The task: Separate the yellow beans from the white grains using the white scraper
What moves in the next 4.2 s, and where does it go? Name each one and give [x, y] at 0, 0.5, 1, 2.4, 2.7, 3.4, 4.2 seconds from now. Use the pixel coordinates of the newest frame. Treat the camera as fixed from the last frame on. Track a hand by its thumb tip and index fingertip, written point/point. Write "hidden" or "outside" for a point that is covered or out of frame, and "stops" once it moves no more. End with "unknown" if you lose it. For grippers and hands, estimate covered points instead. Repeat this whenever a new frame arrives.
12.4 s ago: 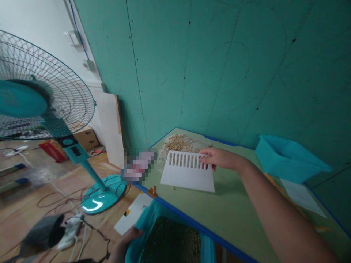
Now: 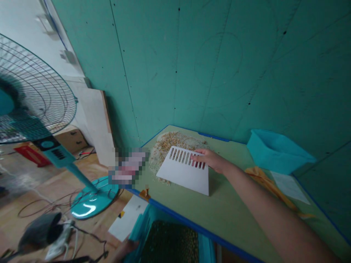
white slotted plastic scraper: [185, 169] [182, 173] [181, 176] [185, 192] [185, 193] [164, 224] [168, 197]
teal plastic bin of green and yellow beans: [170, 241] [168, 241] [165, 240] [171, 242] [165, 249] outside [167, 255]
left hand: [138, 235]/[136, 228] [139, 237]/[135, 213] [137, 236]/[129, 233] [142, 229]/[148, 221] unknown
right hand: [190, 158]/[191, 159] [188, 160]/[189, 163] [186, 162]/[187, 164] [192, 183]/[192, 180] [189, 186]/[192, 183] outside/[159, 248] [178, 215]/[171, 209]

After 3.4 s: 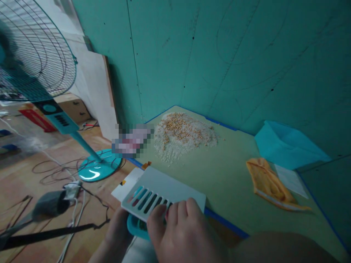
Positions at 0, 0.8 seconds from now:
white slotted plastic scraper: [163, 195] [169, 172]
teal plastic bin of green and yellow beans: [143, 226] [163, 220]
left hand: [141, 196]/[142, 195] [145, 201]/[150, 190]
right hand: [157, 233]/[157, 213] [178, 188]/[172, 183]

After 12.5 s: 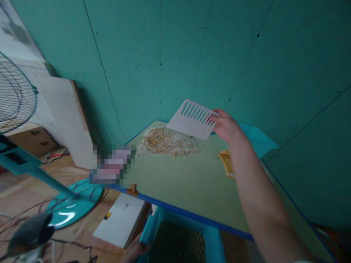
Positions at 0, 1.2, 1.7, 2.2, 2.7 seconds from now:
white slotted plastic scraper: [193, 120] [173, 142] [176, 140] [185, 141] [182, 143]
right hand: [211, 118]/[214, 113] [184, 138]/[181, 138] [187, 137]/[184, 137] [197, 138]/[195, 137] [193, 141]/[192, 139]

